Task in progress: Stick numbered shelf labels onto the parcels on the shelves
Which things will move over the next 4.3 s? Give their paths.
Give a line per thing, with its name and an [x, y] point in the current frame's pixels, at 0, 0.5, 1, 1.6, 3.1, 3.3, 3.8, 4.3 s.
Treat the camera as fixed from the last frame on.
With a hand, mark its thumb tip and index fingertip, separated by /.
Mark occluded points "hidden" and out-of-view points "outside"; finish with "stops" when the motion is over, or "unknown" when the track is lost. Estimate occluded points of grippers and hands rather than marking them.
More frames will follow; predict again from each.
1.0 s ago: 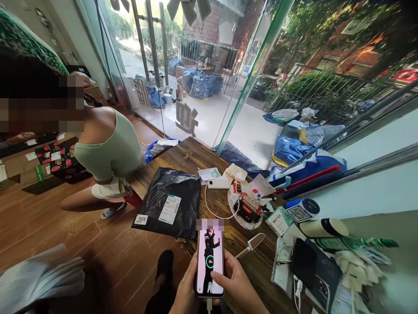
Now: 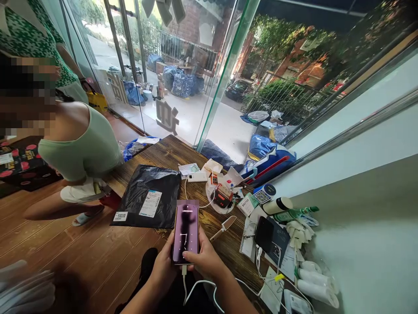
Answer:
smartphone in a tan case: [186, 233] [189, 234] [191, 232] [192, 235] [190, 231] [189, 229] [164, 225] [150, 215]
white phone charging cable: [202, 282] [228, 278] [231, 279] [232, 279] [228, 275] [227, 273] [184, 265] [165, 255]
left hand: [183, 242]/[180, 227] [178, 231]/[186, 226] [186, 261]/[183, 221] [181, 257]/[186, 223] [180, 249]/[183, 218] [179, 248]/[182, 218] [153, 231]/[153, 227] [134, 239]/[137, 239]
right hand: [182, 252]/[186, 220] [201, 251]/[203, 225] [209, 241]/[203, 220] [194, 232]/[193, 226] [198, 222]/[192, 224] [196, 219]/[190, 221] [174, 211]/[163, 216] [161, 202]/[150, 207]

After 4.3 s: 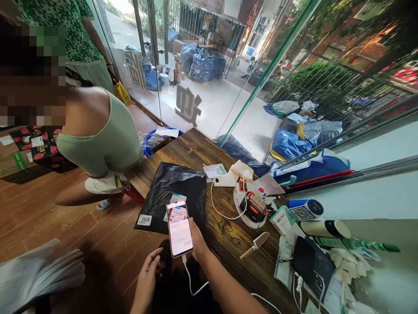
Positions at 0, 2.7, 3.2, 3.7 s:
smartphone in a tan case: [180, 229] hidden hidden [177, 211]
large black plastic mailer: [174, 194] hidden outside outside
white phone charging cable: [201, 288] hidden hidden [168, 249]

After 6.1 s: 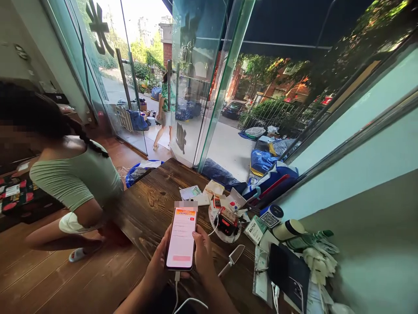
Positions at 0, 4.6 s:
white phone charging cable: [189, 300] [248, 310]
right hand: [193, 230]/[187, 227] [233, 236]/[229, 236]

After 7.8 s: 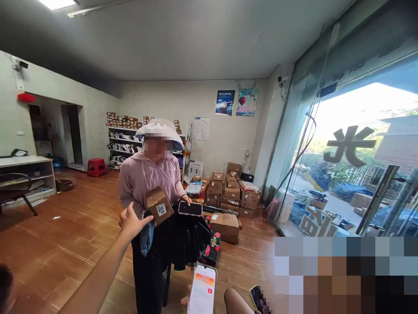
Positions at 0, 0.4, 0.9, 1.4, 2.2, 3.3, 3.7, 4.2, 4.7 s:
smartphone in a tan case: [202, 292] [181, 220] [188, 215] hidden hidden hidden hidden hidden hidden
small brown cardboard box: [159, 207] [166, 216] [171, 208] hidden hidden hidden hidden hidden hidden
small grey-blue plastic mailer: [146, 232] [153, 233] outside outside hidden hidden hidden hidden hidden
left hand: [152, 216]/[134, 205] [160, 236]/[150, 230] unknown
right hand: [224, 296]/[219, 262] [163, 232]/[187, 212] [179, 227]/[196, 209] unknown

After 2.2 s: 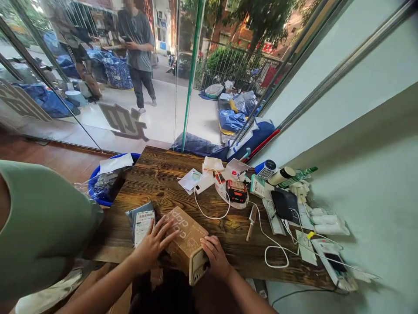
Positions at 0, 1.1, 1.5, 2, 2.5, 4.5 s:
smartphone in a tan case: [199, 265] [219, 278] [215, 275] [209, 267] [212, 282] [182, 239]
small brown cardboard box: [184, 238] [198, 231] [181, 222] [171, 207] [178, 224] [163, 213]
left hand: [160, 252]/[176, 228] [193, 247]/[201, 224] [175, 225]/[174, 209] [160, 213]/[169, 204] [183, 225]/[168, 205] [180, 226]/[186, 220]
right hand: [201, 261]/[200, 246] [229, 249]/[219, 256] [235, 255]/[215, 247] [218, 259]/[214, 247] [218, 273]/[215, 259] [193, 220]/[180, 218]

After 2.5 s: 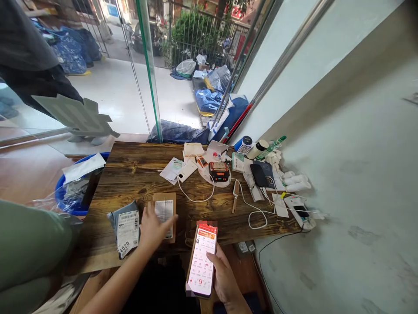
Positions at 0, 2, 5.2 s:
smartphone in a tan case: [202, 260] [152, 242] [88, 283]
small brown cardboard box: [164, 217] [141, 217] [141, 217]
left hand: [169, 217]/[151, 202] [165, 220]/[171, 212] [106, 240]/[121, 248]
right hand: [206, 252]/[204, 240] [174, 212]/[162, 213] [141, 248]/[136, 242]

